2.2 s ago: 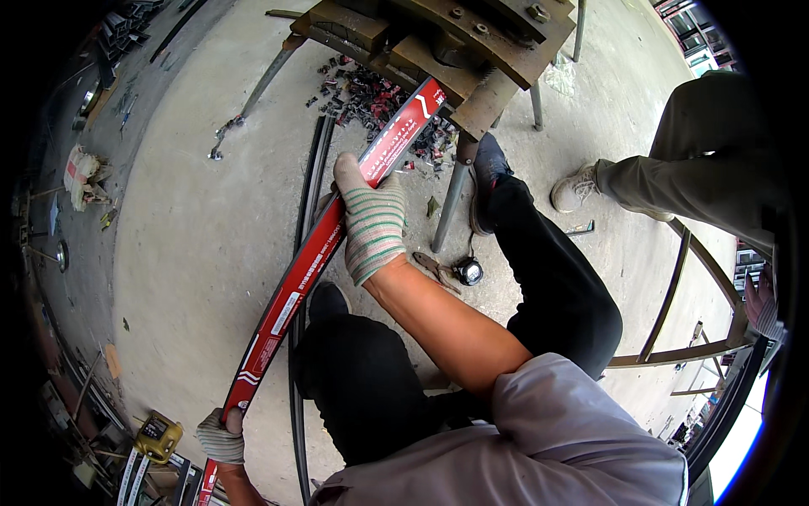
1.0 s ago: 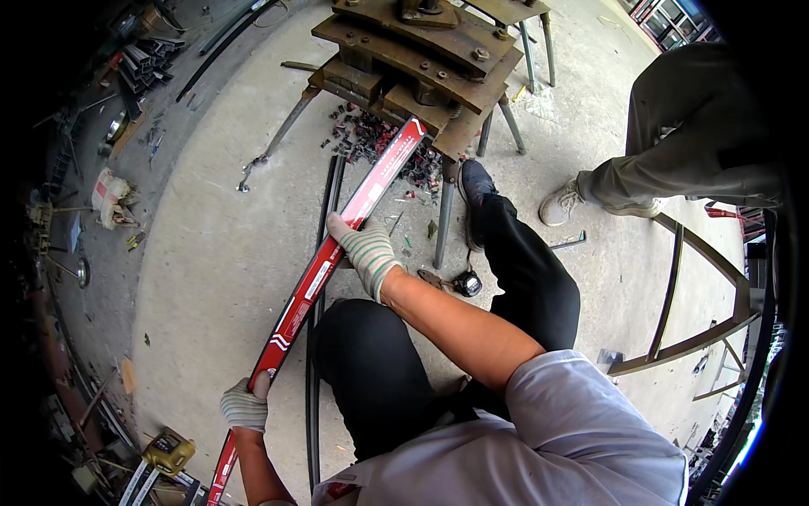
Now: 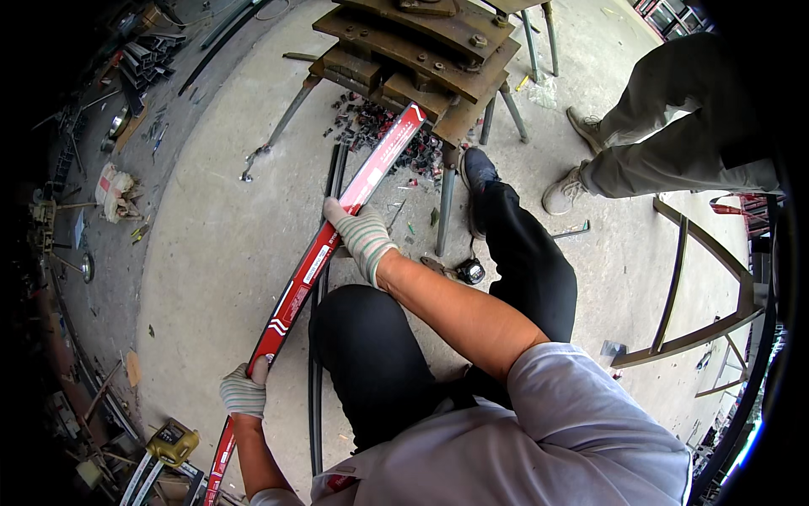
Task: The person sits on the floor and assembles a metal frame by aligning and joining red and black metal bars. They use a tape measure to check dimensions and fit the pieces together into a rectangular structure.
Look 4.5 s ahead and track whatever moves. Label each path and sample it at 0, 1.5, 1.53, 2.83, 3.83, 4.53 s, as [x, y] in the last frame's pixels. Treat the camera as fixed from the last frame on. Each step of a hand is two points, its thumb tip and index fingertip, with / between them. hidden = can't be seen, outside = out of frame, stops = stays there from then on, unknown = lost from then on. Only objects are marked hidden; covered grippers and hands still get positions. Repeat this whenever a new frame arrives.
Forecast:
wide black metal profile with red label film: [298, 288] [300, 282] [299, 282] [326, 349] [350, 337] [345, 337]
left hand: [264, 358]/[250, 370] [260, 363]/[248, 373] [258, 363]/[247, 374] [276, 452]/[263, 444] [290, 451]/[274, 444] [287, 450]/[271, 440]
right hand: [328, 202]/[329, 217] [364, 141]/[365, 150] [364, 141]/[365, 151] [405, 272]/[359, 218] [468, 279]/[392, 218] [445, 264]/[391, 211]

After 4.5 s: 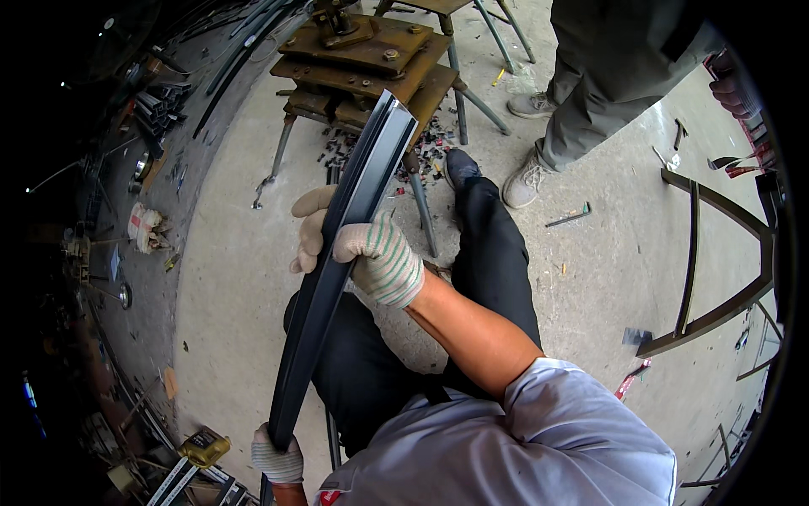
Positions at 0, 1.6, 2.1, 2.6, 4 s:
wide black metal profile with red label film: [312, 323] [144, 490] outside outside hidden
narrow black metal bar with red label film: [332, 428] [332, 428] [332, 428] [332, 428] [312, 320]
left hand: [285, 434]/[270, 424] [183, 475]/[175, 471] [170, 503]/outside [215, 495]/[228, 481] [341, 338]/[326, 336]

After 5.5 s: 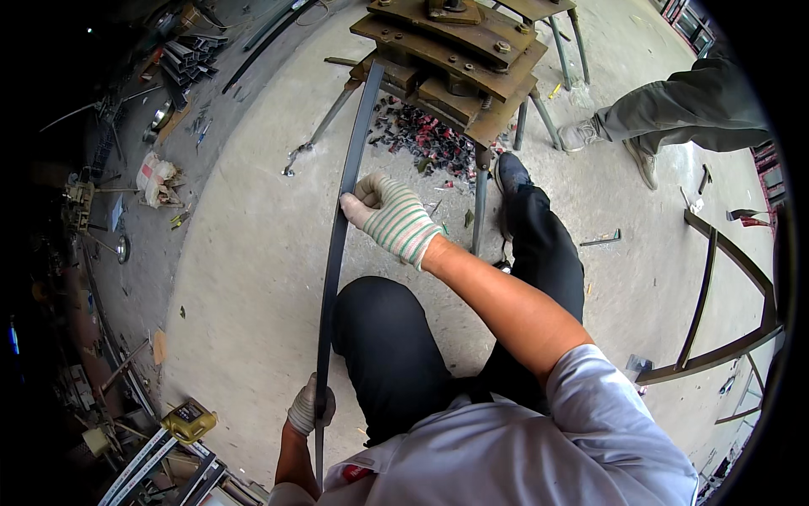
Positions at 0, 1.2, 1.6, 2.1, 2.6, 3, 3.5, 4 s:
narrow black metal bar with red label film: [325, 335] [322, 346] [336, 328] [306, 332] [325, 303] [332, 279] [334, 273] [335, 274]
left hand: [309, 372]/[325, 411] [335, 397]/[327, 392] [335, 378]/[321, 375] [313, 374]/[299, 369] [301, 364]/[293, 361] [298, 360]/[289, 357] [301, 353]/[293, 348] [302, 354]/[294, 349]
right hand: [345, 203]/[359, 203] [340, 177]/[352, 192] [404, 134]/[408, 135] [386, 160]/[390, 158] [381, 176]/[388, 178] [380, 175]/[385, 176] [385, 172]/[391, 174] [386, 173]/[392, 176]

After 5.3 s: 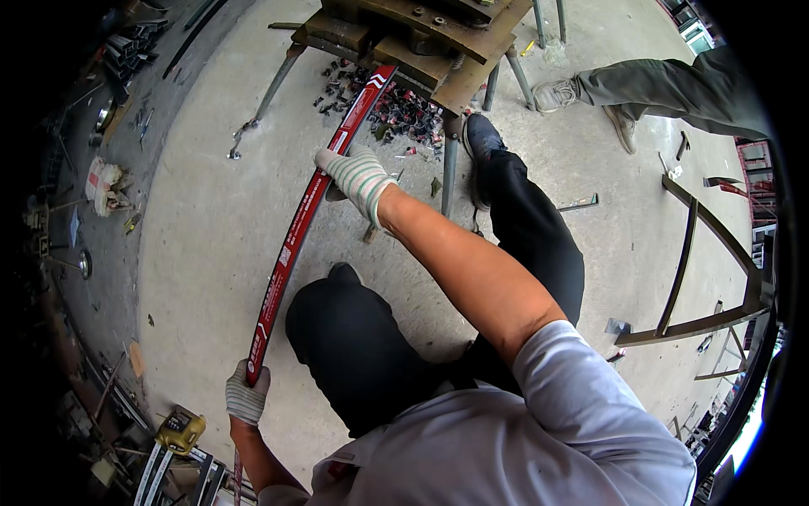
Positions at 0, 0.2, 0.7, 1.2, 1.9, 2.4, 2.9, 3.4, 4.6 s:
narrow black metal bar with red label film: [268, 316] [270, 315] [274, 322] [281, 315] [282, 305] [278, 299] stops
left hand: [263, 371]/[258, 369] [265, 370]/[260, 368] [273, 377]/[266, 374] [279, 383]/[271, 380] [277, 369]/[267, 363] [271, 360]/[260, 353] [269, 359]/[259, 350] [267, 363]/[255, 354] [266, 364]/[254, 355]
right hand: [317, 156]/[325, 160] [320, 153]/[325, 160] [323, 149]/[326, 160] [325, 151]/[331, 157] [325, 154]/[331, 164] [323, 156]/[329, 167] [319, 162]/[325, 162] [315, 166]/[318, 173] [333, 127]/[328, 144]

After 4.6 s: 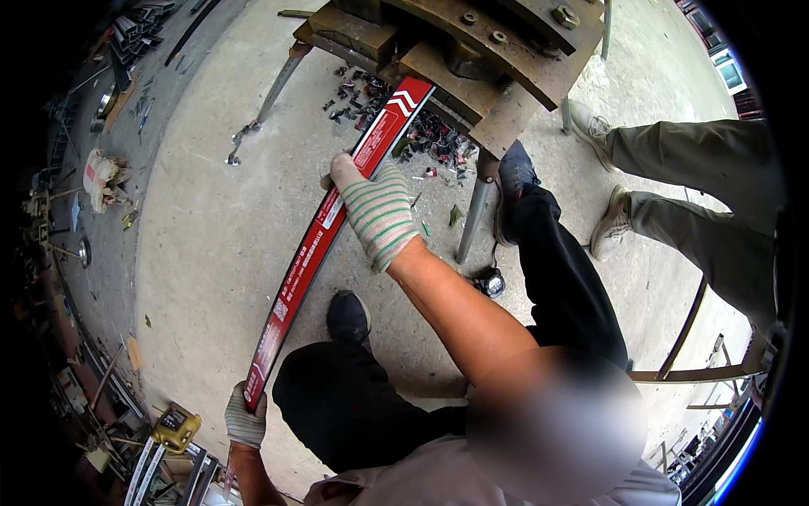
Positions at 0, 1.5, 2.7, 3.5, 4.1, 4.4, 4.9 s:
narrow black metal bar with red label film: [269, 344] [256, 351] [254, 346] [263, 321] [262, 320] [268, 308] [264, 307]
left hand: [263, 395]/[250, 384] [248, 411]/[237, 407] [249, 395]/[239, 391] [252, 375]/[242, 374] [254, 372]/[243, 372] [255, 366]/[244, 366] [251, 358]/[241, 359]
right hand: [340, 159]/[333, 178] [352, 141]/[347, 150] [361, 117]/[359, 132] [354, 125]/[345, 143] [356, 139]/[345, 152] [381, 270]/[378, 275] [420, 310]/[424, 312]

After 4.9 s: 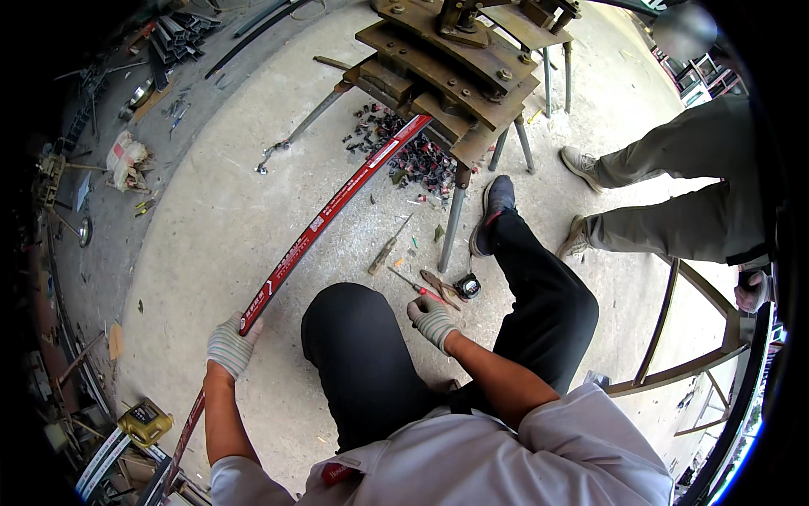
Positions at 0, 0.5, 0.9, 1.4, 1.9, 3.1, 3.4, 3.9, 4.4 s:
narrow black metal bar with red label film: [278, 278] [271, 278] [272, 277] [273, 279] [274, 280] [241, 341] [237, 341] [240, 346] [243, 373]
left hand: [257, 321]/[245, 325] [257, 321]/[244, 325] [255, 322]/[245, 325] [255, 323]/[242, 327] [254, 329]/[242, 336] [231, 401]/[220, 396] [226, 408]/[218, 399] [224, 414]/[222, 404] [232, 437]/[228, 438]
right hand: [406, 305]/[410, 310] [403, 306]/[407, 311] [396, 292]/[401, 296] [357, 181]/[354, 200] [353, 164]/[349, 173] [278, 230]/[275, 243] [267, 242]/[271, 247] [262, 246]/[281, 237] [284, 249]/[309, 244]

